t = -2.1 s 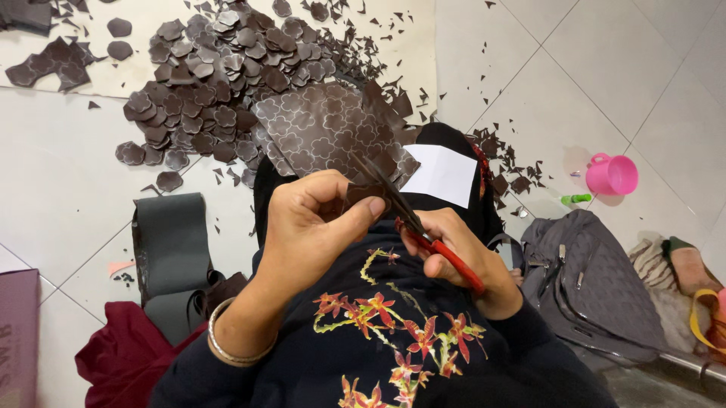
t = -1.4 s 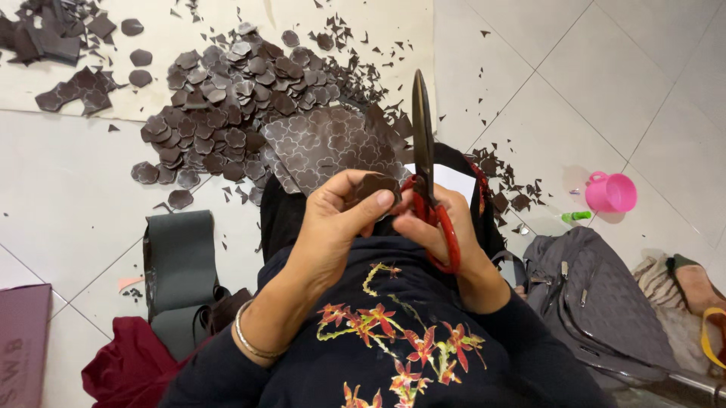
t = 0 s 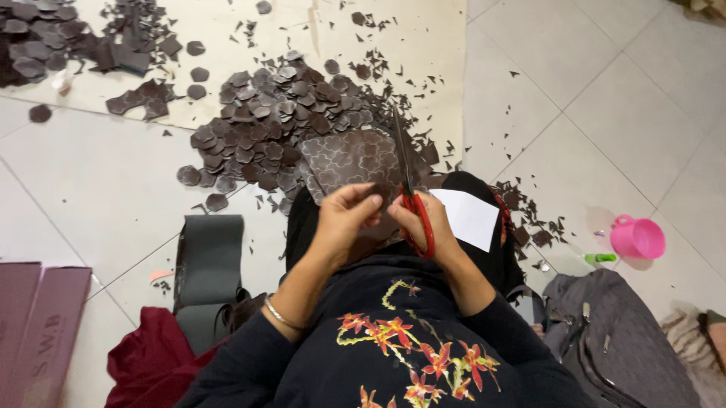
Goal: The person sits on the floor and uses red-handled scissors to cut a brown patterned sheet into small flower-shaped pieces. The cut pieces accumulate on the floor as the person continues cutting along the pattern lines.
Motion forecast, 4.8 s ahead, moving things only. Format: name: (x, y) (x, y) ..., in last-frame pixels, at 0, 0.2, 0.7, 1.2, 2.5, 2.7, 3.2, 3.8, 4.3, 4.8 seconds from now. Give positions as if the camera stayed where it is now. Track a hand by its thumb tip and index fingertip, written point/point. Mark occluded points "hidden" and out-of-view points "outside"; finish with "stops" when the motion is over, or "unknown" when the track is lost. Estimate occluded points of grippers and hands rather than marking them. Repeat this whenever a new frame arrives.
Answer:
red-handled scissors: (410, 195) (395, 214) (389, 213) (432, 197) (427, 254) (427, 255) (429, 259) (428, 252) stops
small brown flower-shaped piece: (378, 195) (374, 218) (372, 221) (392, 203) (391, 218) (391, 220) (390, 222) (393, 207) (398, 211) (397, 211)
left hand: (377, 195)/(378, 185) (376, 219)/(373, 202) (372, 227)/(377, 207) (393, 214)/(392, 209) (402, 223)/(398, 222) (402, 224)/(398, 222) (402, 228)/(397, 224) (400, 212)/(390, 205) stops
right hand: (391, 207)/(394, 210) (381, 224)/(383, 229) (377, 226)/(381, 231) (412, 218)/(415, 220) (448, 298)/(406, 267) (446, 298)/(407, 272) (451, 297)/(422, 286) (437, 292)/(404, 246) (441, 296)/(399, 241) (446, 291)/(401, 265)

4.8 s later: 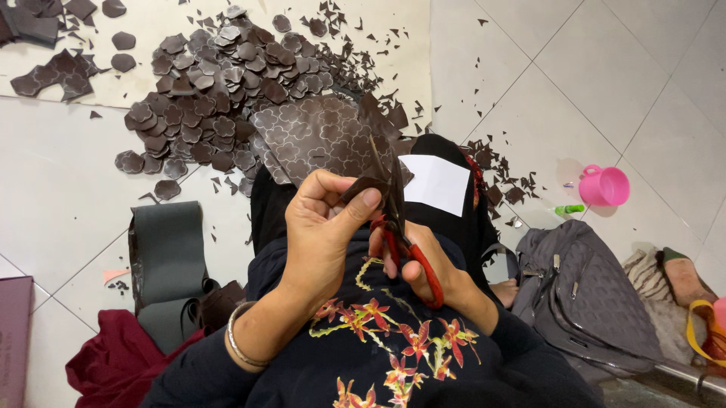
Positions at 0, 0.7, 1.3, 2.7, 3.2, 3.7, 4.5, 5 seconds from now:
red-handled scissors: (398, 229) (417, 212) (415, 184) (405, 184) (404, 188) (405, 190) (403, 190) (425, 174)
small brown flower-shaped piece: (365, 190) (343, 173) (221, 110) hidden hidden hidden hidden hidden
brown patterned strip: hidden (356, 200) (356, 200) (353, 182) (338, 196) (338, 196) (347, 157) (341, 166)
left hand: (370, 195)/(357, 188) (344, 180)/(349, 155) (224, 114)/(215, 87) (330, 201)/(325, 163) unknown
right hand: (422, 274)/(375, 245) (434, 250)/(388, 234) (438, 177)/(395, 203) (404, 178)/(388, 202) (400, 180)/(387, 203) (398, 186)/(388, 206) (390, 191)/(381, 210) (394, 198)/(389, 197)

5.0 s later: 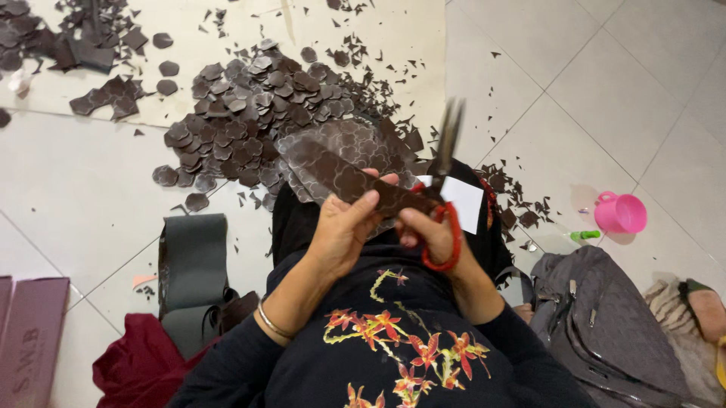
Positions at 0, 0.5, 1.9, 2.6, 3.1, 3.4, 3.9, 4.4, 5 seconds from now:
red-handled scissors: (437, 190) (512, 177) (443, 179) (462, 183) (409, 215) (390, 236) (394, 231) (396, 232) (398, 235)
brown patterned strip: (357, 181) (402, 184) (390, 196) (325, 203) (292, 188) (300, 197) (313, 207) (315, 215) (319, 219)
left hand: (369, 193)/(375, 171) (329, 179)/(351, 176) (390, 201)/(380, 132) (372, 198)/(386, 167) (338, 173)/(334, 140) (348, 178)/(337, 139) (368, 188)/(338, 138) (370, 190)/(337, 140) (372, 194)/(340, 144)
right hand: (407, 212)/(402, 212) (473, 192)/(467, 187) (410, 205)/(404, 201) (419, 208)/(408, 204) (397, 236)/(386, 221) (395, 267)/(365, 242) (404, 264)/(370, 245) (415, 263)/(388, 258) (414, 266)/(391, 261)

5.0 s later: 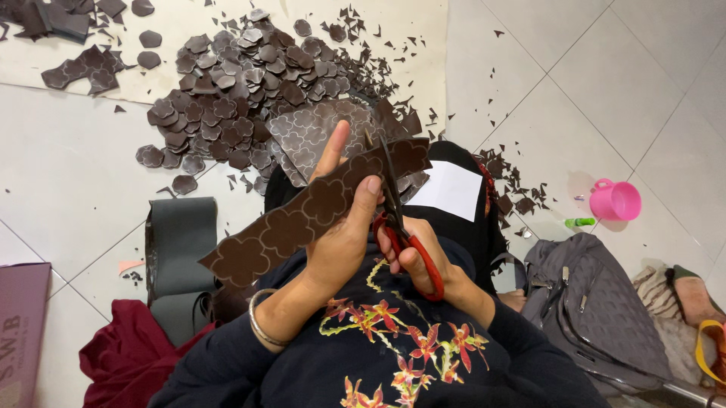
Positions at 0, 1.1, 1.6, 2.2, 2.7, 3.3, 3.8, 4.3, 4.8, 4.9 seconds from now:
red-handled scissors: (398, 224) (399, 224) (405, 222) (418, 222) (422, 223) (424, 222) (454, 182) (471, 165) (443, 182) (446, 179)
brown patterned strip: (315, 209) (310, 210) (287, 216) (285, 191) (288, 185) (295, 169) (325, 174) (343, 175) (331, 161) (348, 164)
left hand: (373, 181)/(338, 126) (369, 183)/(337, 125) (369, 182)/(341, 127) (375, 194)/(336, 116) (379, 198)/(342, 108) (384, 196)/(358, 103) (402, 184)/(395, 129) (384, 178)/(400, 149) (368, 157)/(365, 129) (379, 164)/(378, 139)
right hand: (416, 258)/(389, 251) (416, 260)/(395, 253) (421, 257)/(401, 248) (438, 266)/(399, 233) (442, 266)/(409, 240) (445, 265)/(422, 247) (424, 209)/(416, 201) (429, 186)/(431, 186) (428, 203)/(414, 201) (426, 203)/(415, 198)

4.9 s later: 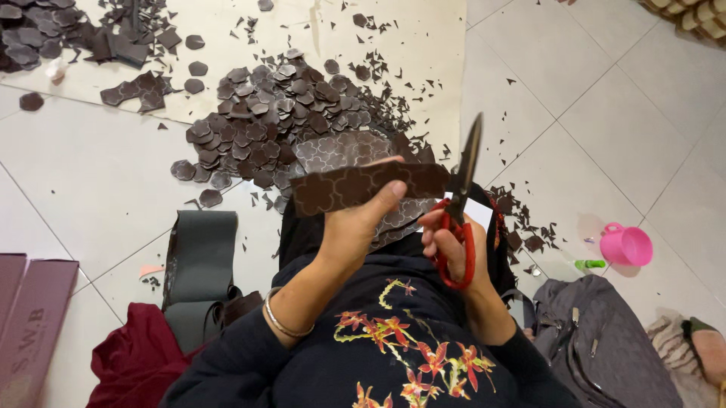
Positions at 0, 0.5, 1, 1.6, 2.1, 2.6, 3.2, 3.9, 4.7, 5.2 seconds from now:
red-handled scissors: (458, 206) (519, 191) (518, 189) (561, 186) (564, 189) (566, 193) (429, 238) (424, 259) stops
brown patterned strip: (370, 186) (418, 187) (423, 186) (473, 180) (464, 191) (459, 210) (420, 143) (423, 193) (432, 189) (434, 191)
left hand: (398, 187)/(399, 165) (390, 190)/(397, 182) (380, 196)/(391, 192) (448, 390)/(504, 366) outside/(483, 381) (416, 222)/(416, 171) (386, 182)/(392, 157) (409, 218)/(392, 146) (413, 223)/(390, 146) (411, 226)/(388, 147)
right hand: (439, 227)/(428, 223) (472, 200)/(469, 204) (479, 199)/(477, 197) (527, 200)/(509, 187) (538, 210)/(517, 195) (537, 219)/(508, 212) (424, 270)/(405, 245) (437, 299)/(396, 262) (454, 304)/(408, 277) (457, 303)/(418, 281)

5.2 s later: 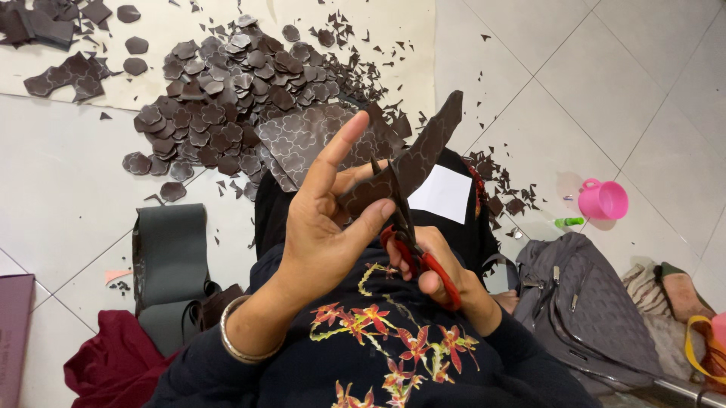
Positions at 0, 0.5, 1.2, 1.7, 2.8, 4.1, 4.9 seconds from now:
red-handled scissors: (408, 238) (412, 236) (422, 223) (419, 229) (422, 234) (424, 229) (416, 228)
brown patterned strip: (408, 167) (411, 165) (391, 131) stops
small brown flower-outlined piece: hidden hidden (366, 188) (374, 192) (373, 191) (387, 182) (379, 187)
left hand: (386, 207)/(353, 120) (388, 208)/(358, 119) (382, 200)/(359, 148) (385, 197)/(374, 161) (384, 201)/(353, 145) (391, 200)/(380, 168) (394, 199)/(381, 165)
right hand: (442, 284)/(401, 261) (445, 281)/(405, 260) (449, 271)/(405, 250) (445, 280)/(396, 237) (450, 282)/(403, 243) (450, 281)/(400, 232) (446, 278)/(392, 241)

